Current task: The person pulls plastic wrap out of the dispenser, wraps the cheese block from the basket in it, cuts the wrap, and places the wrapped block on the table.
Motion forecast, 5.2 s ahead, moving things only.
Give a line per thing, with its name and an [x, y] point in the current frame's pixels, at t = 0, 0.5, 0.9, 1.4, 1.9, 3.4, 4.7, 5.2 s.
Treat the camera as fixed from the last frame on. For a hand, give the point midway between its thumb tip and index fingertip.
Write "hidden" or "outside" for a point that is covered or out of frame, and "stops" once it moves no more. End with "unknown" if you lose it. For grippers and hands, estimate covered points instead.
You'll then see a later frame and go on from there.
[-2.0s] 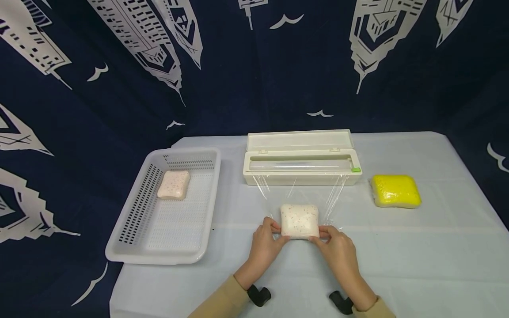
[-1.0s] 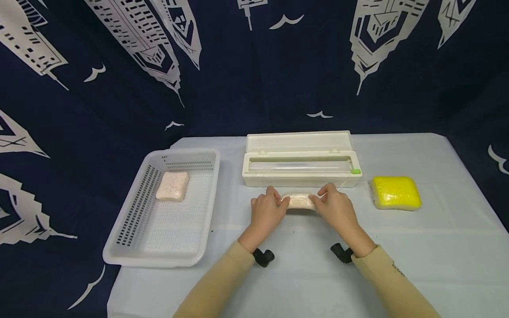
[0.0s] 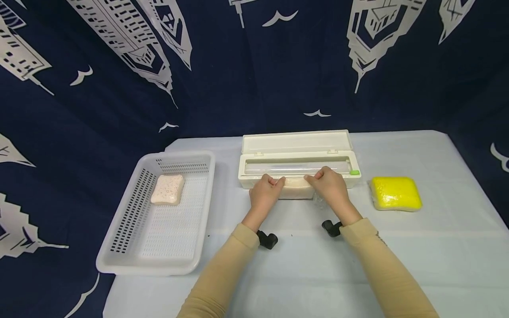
white speckled cheese block: [296, 188] [297, 189] [296, 190] [296, 190] [296, 190] [298, 230] [300, 227] [300, 227]
clear plastic wrap sheet: [296, 186] [295, 190] [295, 190] [298, 190] [302, 194] [299, 209] stops
left hand: [286, 183] [288, 186] [288, 188] [288, 188] [288, 190] [286, 247] [255, 184] [251, 180]
right hand: [317, 179] [318, 180] [317, 183] [325, 185] [335, 175] [318, 241] [352, 180] [361, 177]

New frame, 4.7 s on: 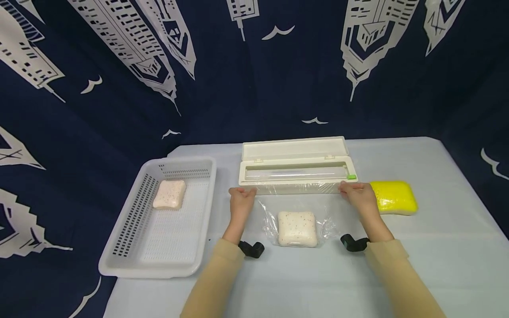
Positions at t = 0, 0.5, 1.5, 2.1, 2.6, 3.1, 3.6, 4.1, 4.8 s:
clear plastic wrap sheet: [298, 208] [298, 206] [297, 206] [301, 205] [308, 199] stops
green slide cutter: [352, 177] [352, 177] [352, 177] [352, 177] [352, 177] [352, 177] [353, 177] [344, 177] [264, 180]
left hand: [255, 189] [251, 185] [247, 187] [243, 188] [291, 167] [349, 172] [356, 178] [347, 179] [271, 181]
right hand: [350, 185] [358, 181] [358, 184] [360, 182] [350, 174] stops

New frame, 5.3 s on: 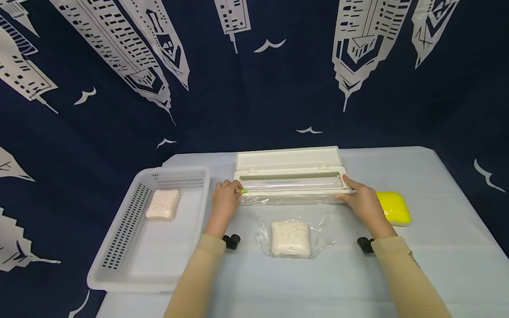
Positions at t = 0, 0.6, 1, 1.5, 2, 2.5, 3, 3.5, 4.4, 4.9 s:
clear plastic wrap sheet: [292, 219] [292, 219] [286, 224] [287, 224] [286, 227] [282, 234] [281, 246] stops
left hand: [247, 191] [240, 191] [242, 198] [251, 197] [248, 195] [244, 207] [244, 238] [246, 243] [251, 253] [257, 241]
right hand: [345, 186] [345, 186] [348, 186] [343, 199] [346, 196] [349, 209] [354, 243] [351, 249] [346, 254] [335, 241]

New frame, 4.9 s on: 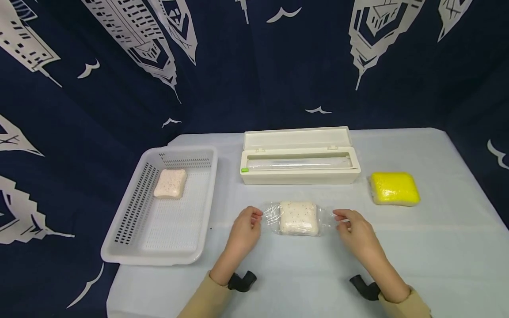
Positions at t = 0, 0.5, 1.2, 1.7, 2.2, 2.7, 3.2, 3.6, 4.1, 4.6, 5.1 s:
white speckled cheese block: [299, 218] [299, 218] [298, 218] [299, 218] [300, 207] [299, 221] stops
clear plastic wrap sheet: [299, 218] [299, 218] [298, 218] [299, 218] [300, 207] [299, 221] [299, 225] stops
left hand: [266, 219] [283, 212] [286, 213] [285, 210] [282, 196] [283, 219] [277, 219] [281, 213] [278, 217] [266, 207] [280, 221]
right hand: [344, 219] [329, 212] [324, 214] [325, 210] [328, 195] [326, 225] [333, 220] [327, 214] [334, 219] [336, 212] [332, 220]

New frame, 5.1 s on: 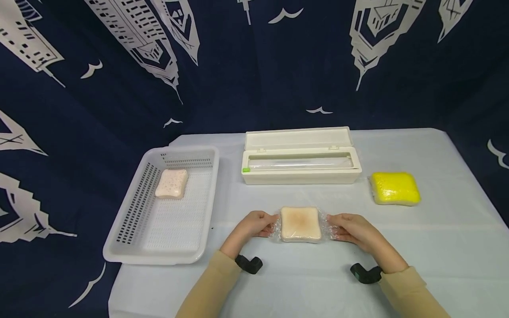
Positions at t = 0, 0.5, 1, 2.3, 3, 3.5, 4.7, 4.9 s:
left hand: [282, 220] [281, 221] [284, 220] [278, 217] [295, 222] [311, 235] [282, 206] [284, 208]
right hand: [333, 220] [332, 218] [316, 221] [315, 213] [315, 215] [320, 213] stops

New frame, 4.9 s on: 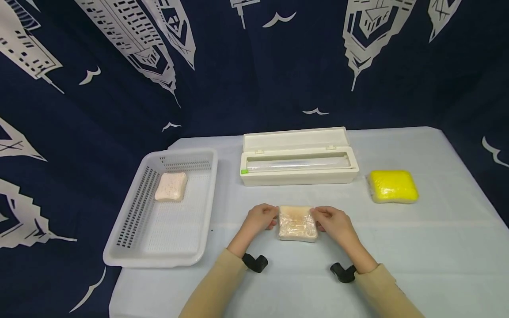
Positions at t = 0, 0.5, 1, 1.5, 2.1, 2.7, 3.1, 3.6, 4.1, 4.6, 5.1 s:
white speckled cheese block: [298, 223] [299, 213] [299, 231] [299, 231] [315, 224] [405, 222] stops
clear plastic wrap sheet: [298, 223] [299, 213] [299, 231] [299, 231] [315, 224] [405, 222] stops
left hand: [283, 209] [287, 206] [290, 238] [276, 225] [264, 214] [265, 215] [265, 215] [266, 214] [271, 207] [290, 207] [260, 176]
right hand: [320, 210] [323, 206] [318, 238] [316, 231] [330, 223] [421, 221] [423, 217] [428, 217] [361, 207] [315, 210] [345, 179]

